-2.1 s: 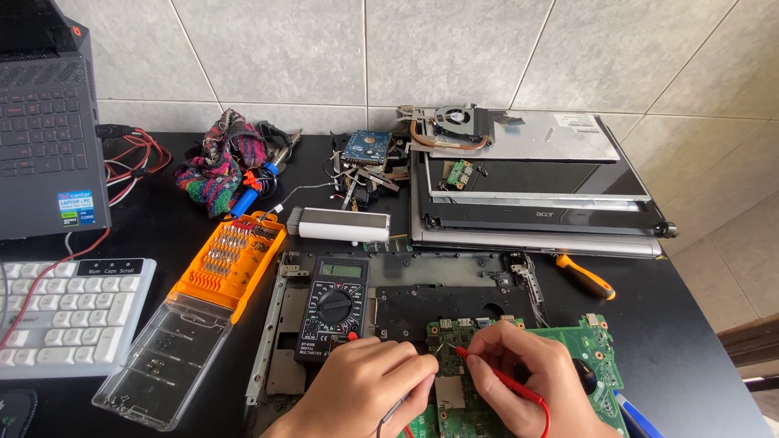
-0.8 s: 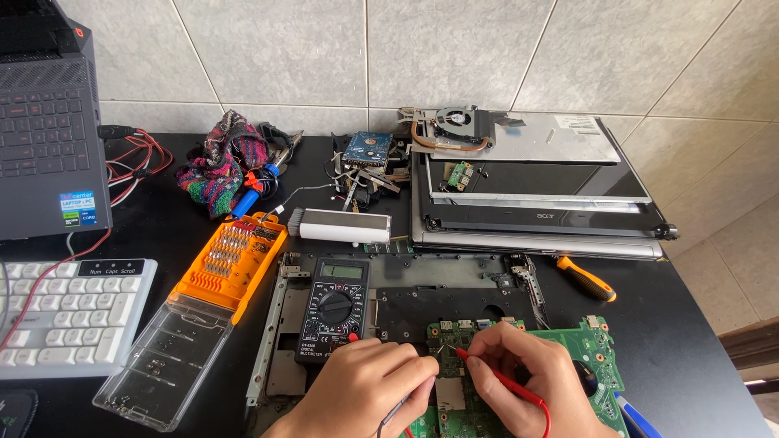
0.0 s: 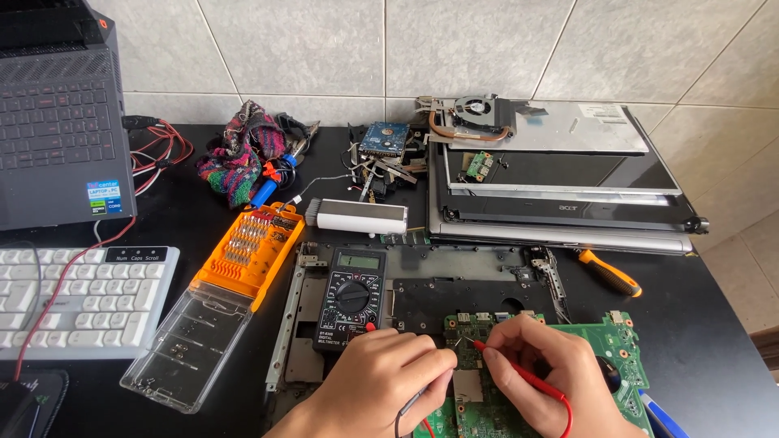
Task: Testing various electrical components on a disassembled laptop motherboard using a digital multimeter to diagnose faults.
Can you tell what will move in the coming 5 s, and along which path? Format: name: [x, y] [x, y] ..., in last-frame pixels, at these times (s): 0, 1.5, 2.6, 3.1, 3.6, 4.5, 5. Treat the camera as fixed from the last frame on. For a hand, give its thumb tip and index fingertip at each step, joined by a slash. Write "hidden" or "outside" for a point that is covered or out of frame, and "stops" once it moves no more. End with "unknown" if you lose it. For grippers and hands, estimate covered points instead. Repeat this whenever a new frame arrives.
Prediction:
red multimeter probe: [521, 371] [515, 376] [520, 362] [519, 353] [525, 362] [525, 367] [527, 368]
black multimeter probe: [417, 394] [437, 379] [430, 385] stops
left hand: [444, 363]/[442, 373] [459, 368]/[459, 354] [453, 367]/[455, 366] [458, 374]/[457, 370] [455, 365]/[460, 361] [451, 361]/[458, 355] [456, 367]/[460, 355]
right hand: [487, 354]/[491, 360] [478, 365]/[470, 345] [478, 359]/[473, 342] [479, 355]/[474, 338] [491, 346]/[475, 342] [487, 352]/[495, 361] [490, 352]/[493, 359]

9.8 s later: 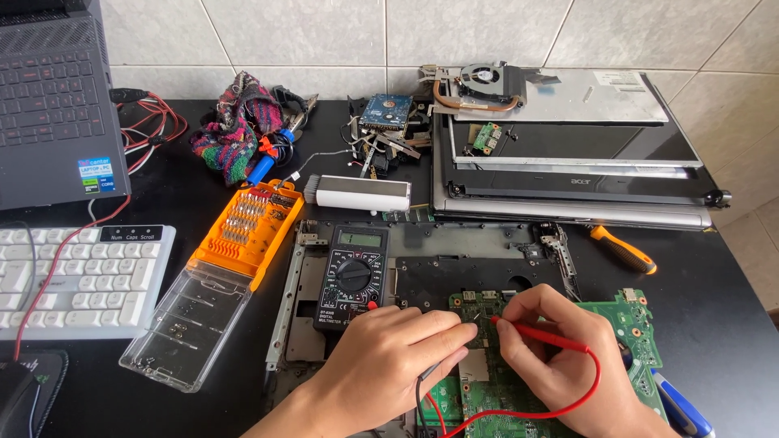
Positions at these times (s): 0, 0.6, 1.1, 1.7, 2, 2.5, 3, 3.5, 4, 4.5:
red multimeter probe: [539, 335] [536, 340] [535, 349] [536, 355] [537, 358] [538, 364] [542, 366] [538, 360] [538, 361] [543, 346]
left hand: [460, 347]/[472, 330] [461, 346]/[472, 331] [465, 351]/[473, 337] [465, 347]/[471, 336] [464, 347]/[471, 334] [464, 347]/[472, 334] [466, 357]/[473, 352] stops
right hand: [501, 327]/[508, 334] [499, 326]/[500, 328] [497, 330]/[504, 335] [498, 336]/[506, 344] [497, 339]/[506, 345] [500, 347]/[513, 352] [503, 348]/[514, 353] [501, 344]/[507, 346] [498, 344]/[509, 348] [502, 335]/[507, 340]

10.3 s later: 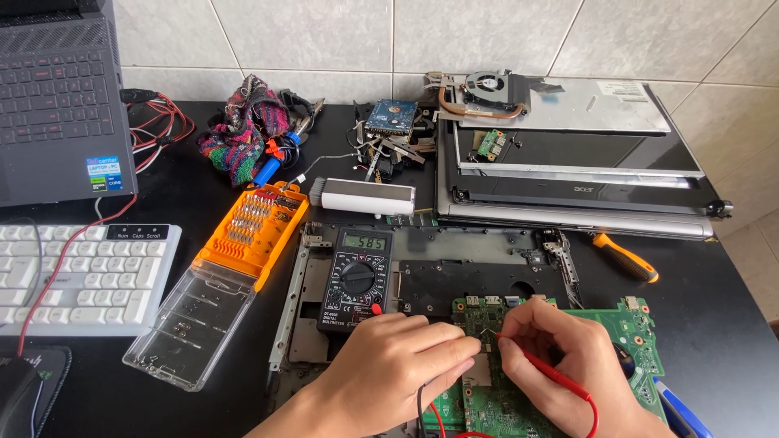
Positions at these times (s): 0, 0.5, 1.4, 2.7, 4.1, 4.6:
red multimeter probe: [542, 365] [542, 365] [541, 366] [540, 366] [545, 341] [545, 342]
right hand: [499, 343]/[501, 347] [499, 342]/[502, 348] [498, 342]/[502, 347] [499, 343]/[502, 350] [505, 322]/[504, 333] [506, 324]/[506, 334]

